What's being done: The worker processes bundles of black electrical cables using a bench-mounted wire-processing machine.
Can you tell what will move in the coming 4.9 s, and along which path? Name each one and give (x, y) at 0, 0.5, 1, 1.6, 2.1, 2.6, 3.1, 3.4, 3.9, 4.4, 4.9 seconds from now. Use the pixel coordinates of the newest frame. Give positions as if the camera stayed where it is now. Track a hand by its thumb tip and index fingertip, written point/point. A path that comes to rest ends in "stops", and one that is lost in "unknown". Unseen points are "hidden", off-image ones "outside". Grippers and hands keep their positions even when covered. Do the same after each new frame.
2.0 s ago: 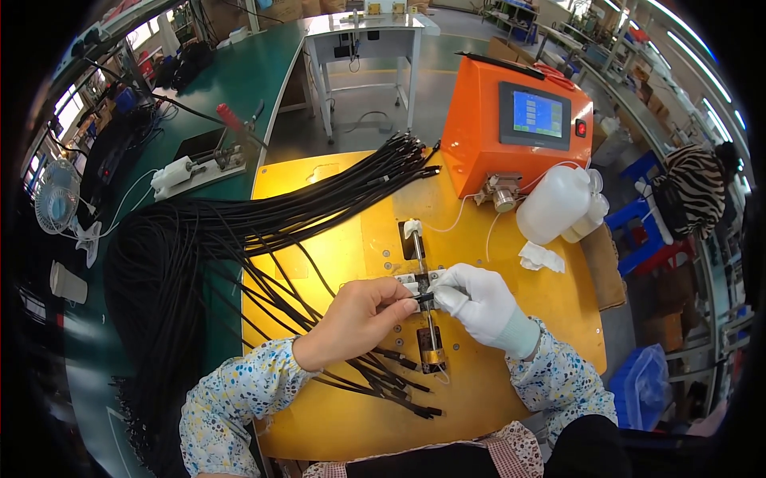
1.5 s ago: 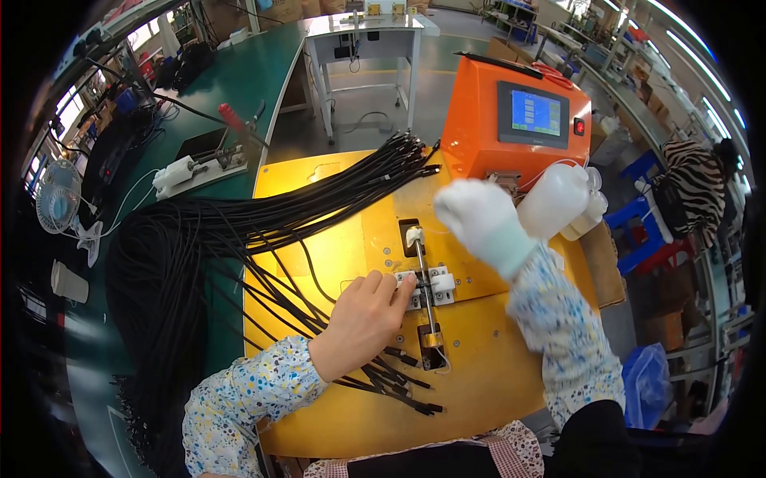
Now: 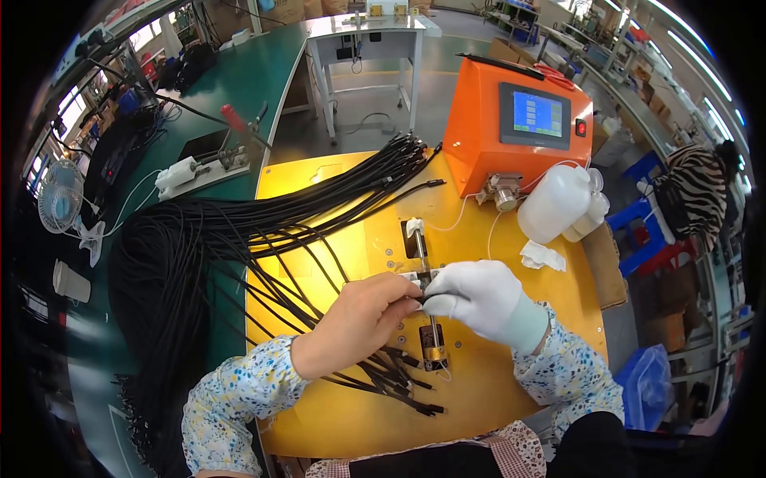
black cable with connector: (423, 298) (423, 282) (423, 287) (409, 289) hidden hidden hidden hidden hidden hidden hidden
black cable with connector: (393, 200) (393, 200) (384, 200) (384, 219) (429, 260) (331, 266) (330, 264) (331, 261) (327, 247) hidden hidden
black cable with connector: hidden hidden hidden hidden hidden hidden hidden hidden (433, 154) (381, 251) (364, 250)
left hand: (413, 313)/(418, 295) (399, 303)/(414, 282) (393, 310)/(412, 282) (386, 302)/(392, 288) (393, 333)/(413, 314) (386, 308)/(411, 286) (391, 309)/(411, 287) (392, 304)/(409, 285) (383, 301)/(385, 296) (398, 354)/(409, 336) (423, 315)/(422, 298)
right hand: (432, 306)/(432, 295) (439, 286)/(439, 280) (425, 184)/(425, 184) (468, 224)/(457, 203) (454, 262)/(455, 254) (445, 256)/(447, 249) (409, 182)/(398, 179) (405, 179)/(398, 172) (487, 149)/(472, 138) (493, 248)/(482, 228) (434, 316)/(428, 299)

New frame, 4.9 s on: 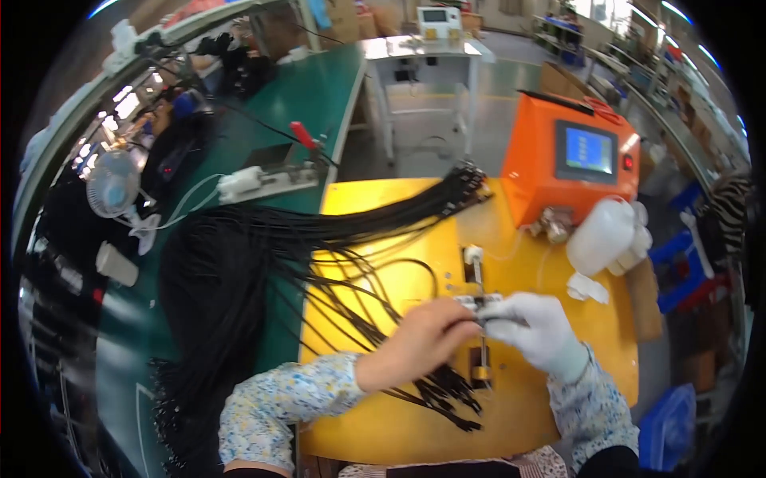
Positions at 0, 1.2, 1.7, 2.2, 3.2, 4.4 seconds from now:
black cable with connector: hidden hidden hidden (453, 218) (471, 310) (475, 309)
left hand: (476, 335)/(476, 319) (443, 329)/(467, 306) (444, 322)/(461, 304) (443, 366)/(451, 356) (459, 314)/(458, 308) (443, 327)/(464, 307)
right hand: (486, 337)/(482, 321) (458, 213)/(458, 210) (465, 202)/(459, 196) (476, 225)/(482, 221) (493, 308)/(495, 311) (500, 234)/(499, 234)

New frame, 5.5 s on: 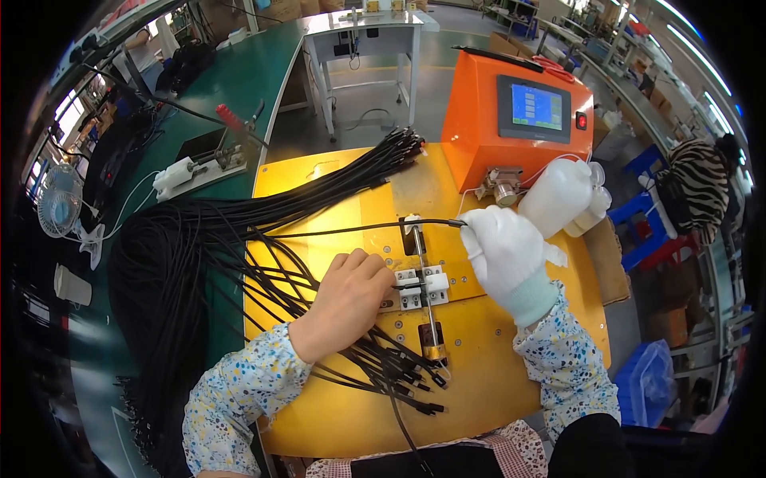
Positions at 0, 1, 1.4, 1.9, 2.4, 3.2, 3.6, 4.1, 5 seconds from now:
black cable with connector: (371, 227) (420, 292) (420, 283) (419, 284) (400, 288) (398, 306) (392, 307) (427, 310) hidden
left hand: (385, 293)/(387, 288) (408, 300)/(408, 295) (387, 307)/(406, 277) (384, 306)/(406, 280) (375, 295)/(381, 286) (395, 310)/(397, 309) (387, 315)/(382, 316) (402, 313)/(404, 318) (384, 298)/(391, 270)
right hand: (471, 236)/(467, 223) (433, 290)/(435, 291) (456, 258)/(456, 255) (466, 253)/(468, 246) (465, 255)/(466, 245) (412, 320)/(405, 286) (401, 307)/(402, 298) (418, 333)/(419, 311) (453, 341)/(441, 322)

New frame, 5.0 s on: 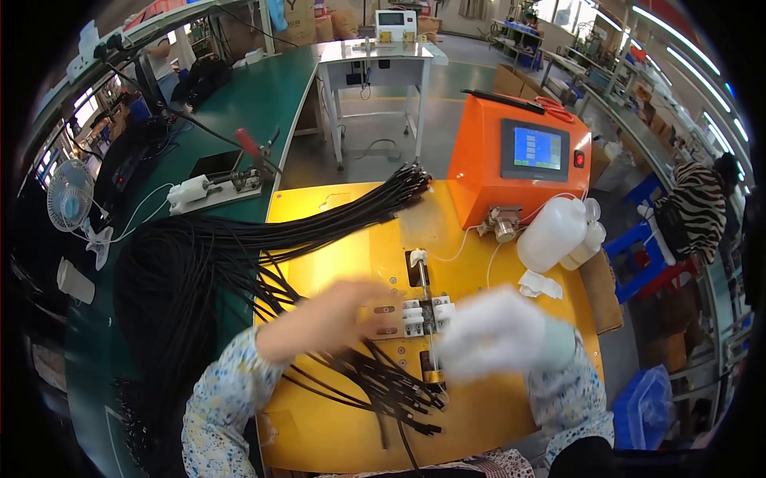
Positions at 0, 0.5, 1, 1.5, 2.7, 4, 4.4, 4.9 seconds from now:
black cable with connector: hidden (376, 229) (382, 251) (423, 310) (420, 314) (407, 315) hidden hidden
black cable with connector: hidden hidden hidden hidden hidden (359, 264) (352, 276) (332, 282)
left hand: (387, 328)/(394, 302) (365, 244)/(348, 209) (361, 259)/(349, 207) (418, 323)/(420, 310) (406, 322)/(412, 313) (387, 325)/(398, 304) (378, 358)/(392, 343) (387, 334)/(408, 314)
right hand: (452, 368)/(441, 351) (392, 235)/(392, 230) (449, 260)/(451, 258) (437, 315)/(436, 306) (431, 322)/(434, 317) (456, 270)/(460, 261) (446, 300)/(448, 294) (431, 267)/(433, 261)

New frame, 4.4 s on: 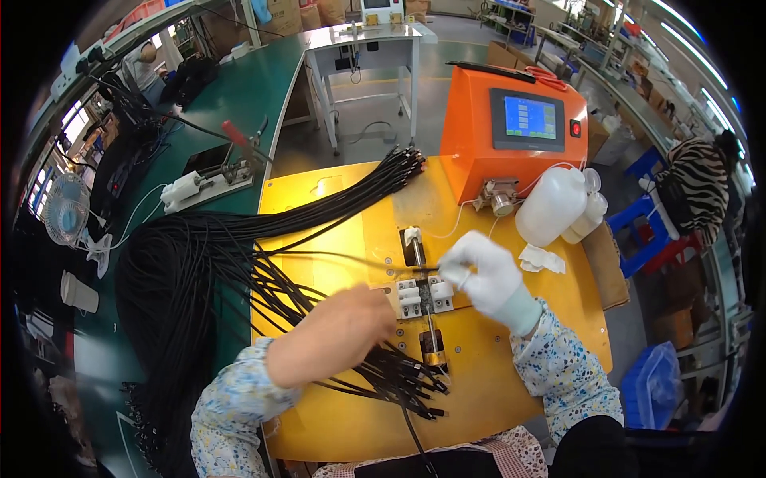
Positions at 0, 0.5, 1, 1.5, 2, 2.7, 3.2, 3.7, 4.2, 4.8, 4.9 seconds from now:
black cable with connector: (347, 257) (328, 264) (327, 262) (332, 247) hidden hidden hidden hidden hidden hidden hidden
black cable with connector: hidden hidden hidden (340, 180) (399, 232) (425, 303) (421, 291) (425, 294) (408, 295) hidden hidden
black cable with connector: hidden hidden hidden hidden (359, 209) (359, 209) (359, 209) (357, 209) (362, 239) (414, 292) (416, 291)
left hand: (379, 339)/(392, 324) (387, 314)/(407, 292) (392, 315)/(409, 292) (385, 303)/(389, 286) (394, 345)/(412, 286) (417, 310)/(410, 313) (388, 314)/(408, 289) (392, 315)/(413, 288) (385, 302)/(392, 282) (403, 312)/(413, 288) (405, 303)/(407, 292)
right hand: (446, 276)/(447, 270) (428, 243)/(430, 237) (392, 180)/(394, 179) (388, 165)/(382, 163) (427, 241)/(414, 233) (435, 302)/(431, 300) (441, 275)/(443, 270) (414, 195)/(412, 192) (440, 242)/(435, 229) (441, 291)/(437, 285) (437, 294)/(433, 288)

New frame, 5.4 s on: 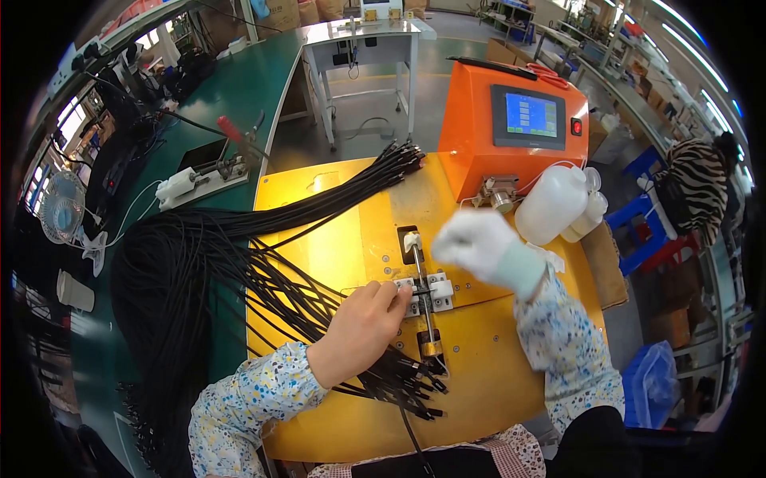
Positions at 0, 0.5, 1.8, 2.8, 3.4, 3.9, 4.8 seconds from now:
black cable with connector: hidden hidden hidden hidden (363, 197) (362, 249) (330, 281)
left hand: (393, 315)/(403, 291) (393, 318)/(405, 292) (409, 306)/(402, 304) (394, 317)/(409, 290) (390, 307)/(401, 287) (375, 327)/(400, 310) (388, 318)/(409, 290)
right hand: (439, 253)/(438, 245) (394, 176)/(394, 175) (439, 293)/(437, 299) (385, 178)/(385, 167) (423, 178)/(407, 167) (445, 252)/(441, 246) (378, 177)/(381, 173)

